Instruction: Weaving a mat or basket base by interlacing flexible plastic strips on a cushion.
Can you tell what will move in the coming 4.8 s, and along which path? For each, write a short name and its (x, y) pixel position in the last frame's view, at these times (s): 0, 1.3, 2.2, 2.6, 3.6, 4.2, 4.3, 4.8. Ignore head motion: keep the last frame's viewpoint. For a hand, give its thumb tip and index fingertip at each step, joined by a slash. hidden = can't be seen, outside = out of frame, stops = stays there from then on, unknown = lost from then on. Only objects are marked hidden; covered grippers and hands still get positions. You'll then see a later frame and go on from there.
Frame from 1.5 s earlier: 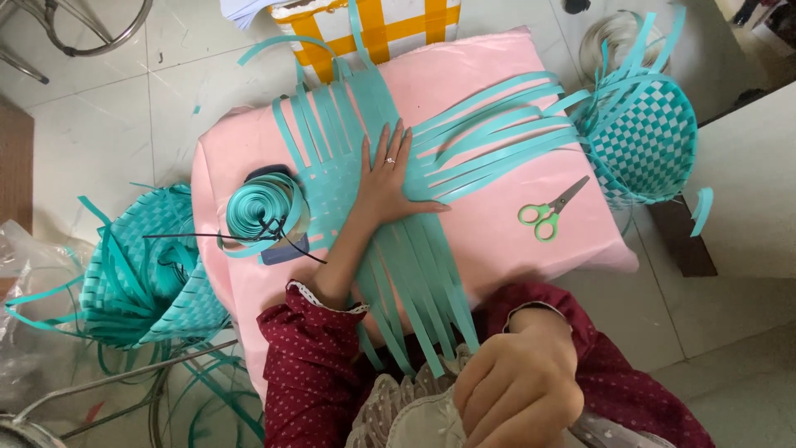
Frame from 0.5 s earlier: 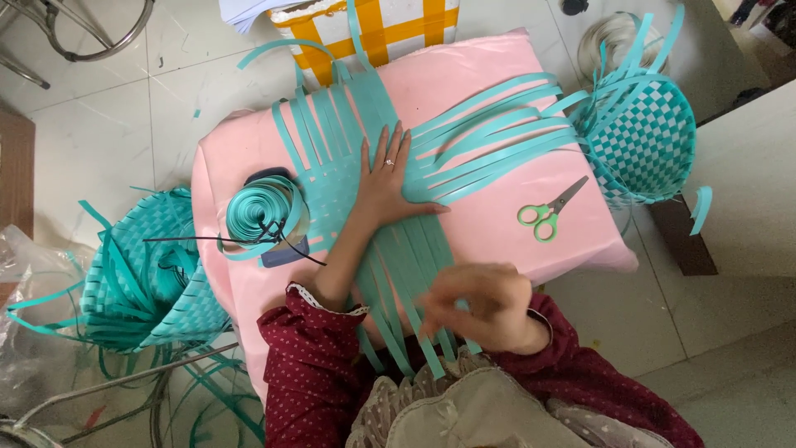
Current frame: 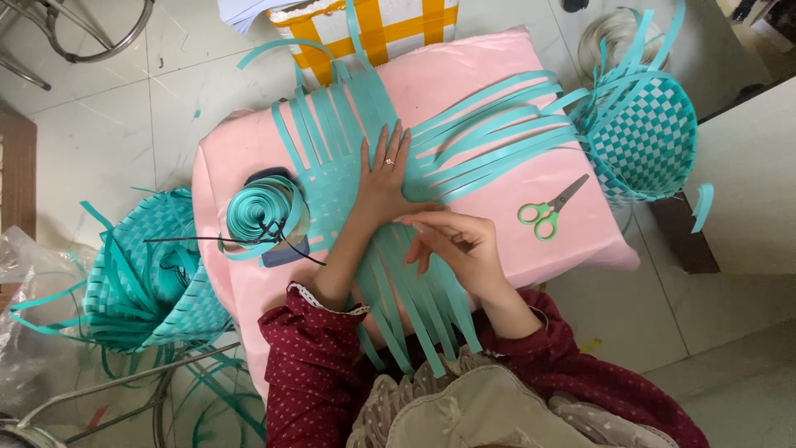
right hand: (419, 231)/(402, 218) (492, 446)/(435, 436) (481, 431)/(434, 436) outside (497, 420)/(469, 441) (498, 327)/(458, 381) (460, 253)/(410, 265) (437, 278)/(389, 272)

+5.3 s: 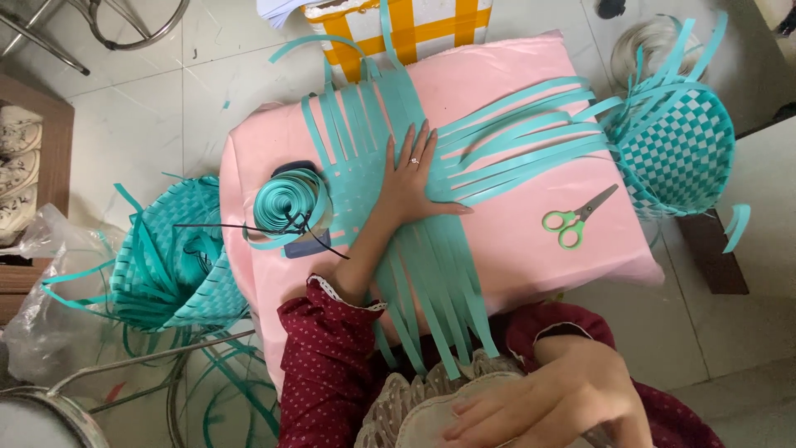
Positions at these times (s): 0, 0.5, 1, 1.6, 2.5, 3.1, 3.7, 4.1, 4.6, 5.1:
long teal plastic strip: (739, 225) (739, 225) (739, 225) (739, 225) (739, 225) (739, 225) (739, 225) (739, 225) (739, 190) (762, 200)
left hand: (468, 217)/(437, 131) (455, 195)/(435, 132) (469, 214)/(438, 133) (469, 213)/(438, 131) (470, 216)/(439, 131) (470, 217)/(440, 131) (475, 216)/(445, 130) (481, 216)/(449, 129) (480, 216)/(449, 129) (474, 212)/(442, 130)
right hand: (582, 363)/(451, 322) (514, 221)/(437, 210) outside/(469, 440) (478, 336)/(467, 354) (482, 254)/(479, 285) (516, 296)/(516, 294) (553, 293)/(554, 283) (747, 262)/(763, 264) (709, 184)/(728, 158) outside/(794, 173)

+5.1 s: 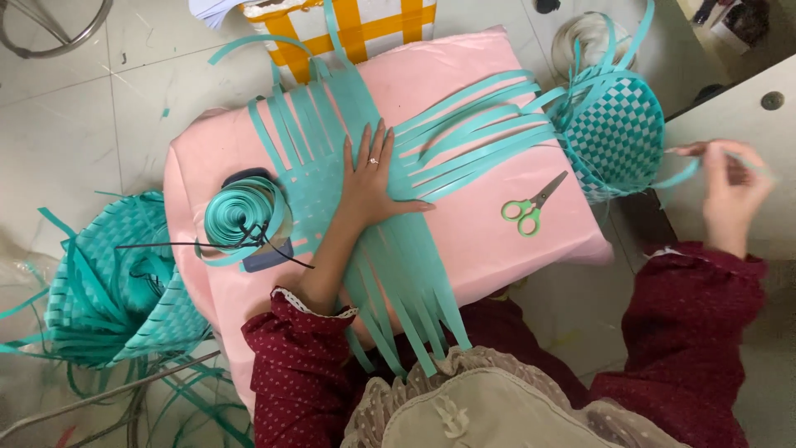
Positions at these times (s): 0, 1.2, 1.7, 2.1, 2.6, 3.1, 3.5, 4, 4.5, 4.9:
long teal plastic strip: (682, 175) (580, 213) (548, 250) (529, 272) (511, 293) (504, 289) (503, 289) (500, 288) (467, 275) (456, 264)
left hand: (431, 209)/(392, 130) (427, 207)/(389, 131) (427, 210)/(389, 131) (427, 204)/(390, 130) (429, 194)/(394, 123) (442, 209)/(446, 188) (441, 211)/(441, 189) (438, 200)/(432, 191) (441, 195)/(438, 176) (423, 172)/(423, 177)
right hand: (712, 143)/(705, 149) (565, 225)/(561, 263) unknown

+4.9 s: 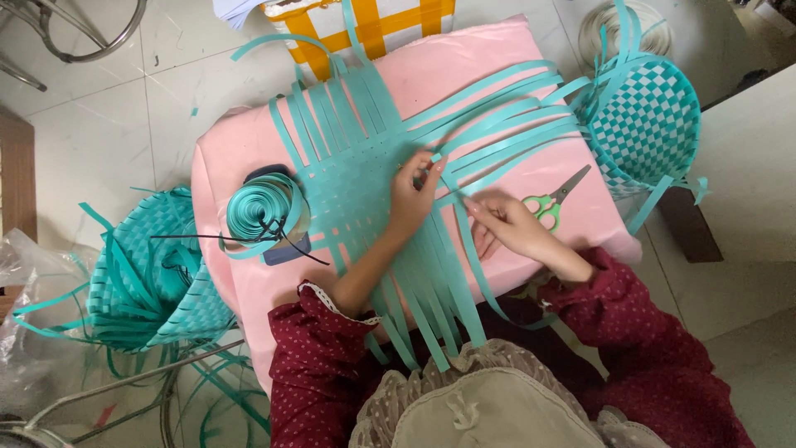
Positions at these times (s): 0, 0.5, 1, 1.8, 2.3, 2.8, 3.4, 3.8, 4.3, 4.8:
long teal plastic strip: (473, 259) (467, 250) (482, 256) (487, 264) (488, 266) (486, 266) (485, 264) (484, 264) (483, 262) (481, 258)
left hand: (441, 164)/(441, 169) (416, 151)/(421, 155) (421, 151)/(419, 148) (434, 174)/(454, 160) (437, 178)/(451, 162) (431, 176)/(440, 161) (425, 172)/(441, 164) (428, 168)/(440, 159) (430, 170)/(440, 147) (430, 168)/(437, 150)
right hand: (469, 202)/(468, 217) (498, 334)/(493, 339) (518, 226)/(515, 207) (445, 191)/(441, 187) (443, 191)/(441, 186) (444, 188)/(446, 171) (450, 184)/(447, 180) (453, 185)/(444, 161) (451, 187)/(441, 160) (456, 183)/(442, 157)

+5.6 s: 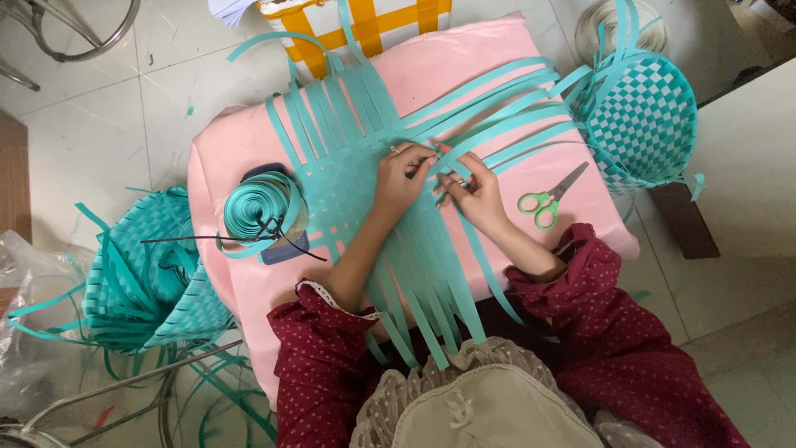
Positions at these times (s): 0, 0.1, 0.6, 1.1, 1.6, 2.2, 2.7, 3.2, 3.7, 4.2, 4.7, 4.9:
long teal plastic strip: (479, 253) (482, 253) (487, 249) (481, 239) (477, 235) (478, 233) (476, 229) stops
left hand: (429, 159)/(436, 154) (429, 159)/(434, 154) (419, 151)/(422, 150) (416, 149)/(419, 145) (418, 150)/(420, 147) (424, 163)/(429, 141) (423, 162)/(427, 143) (425, 160)/(425, 143) (424, 149)/(416, 145) (414, 149)/(417, 146) (419, 148)/(437, 135) (416, 150)/(432, 131)
right hand: (444, 179)/(438, 152) (450, 176)/(447, 153) (459, 172)/(480, 157) (457, 157)/(458, 116) (433, 138)/(420, 128) (446, 154)/(433, 132) (442, 156)/(439, 157) (451, 158)/(447, 158) (445, 150)/(440, 145) (437, 155)/(430, 146) (441, 151)/(441, 161) (440, 153)/(436, 146)

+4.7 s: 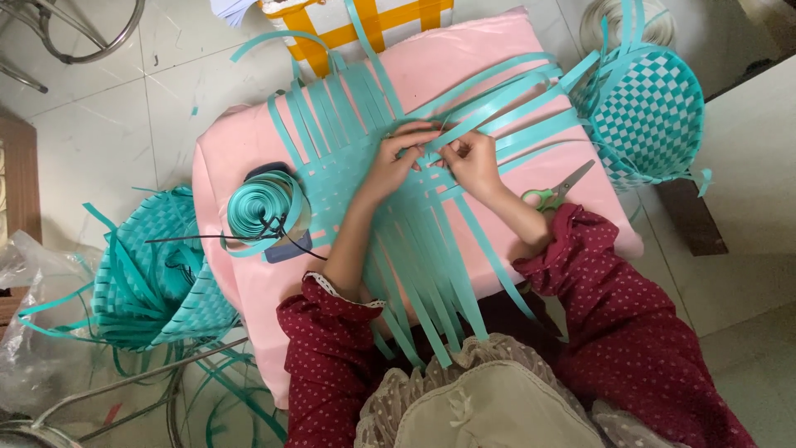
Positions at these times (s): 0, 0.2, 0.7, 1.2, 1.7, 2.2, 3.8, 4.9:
long teal plastic strip: (476, 227) (474, 227) (473, 225) (467, 225) (464, 224) (462, 223) (450, 209) hidden
left hand: (421, 146)/(439, 132) (418, 148)/(434, 128) (416, 143)/(429, 119) (410, 138)/(422, 125) (414, 140)/(423, 125) (415, 138)/(423, 120) (414, 132)/(415, 102) (439, 169)/(398, 100)
right hand: (443, 149)/(443, 159) (442, 151)/(438, 144) (450, 132)/(452, 113) (434, 146)/(426, 134) (437, 148)/(429, 136) (435, 149)/(428, 138) (419, 95)/(425, 87) unknown

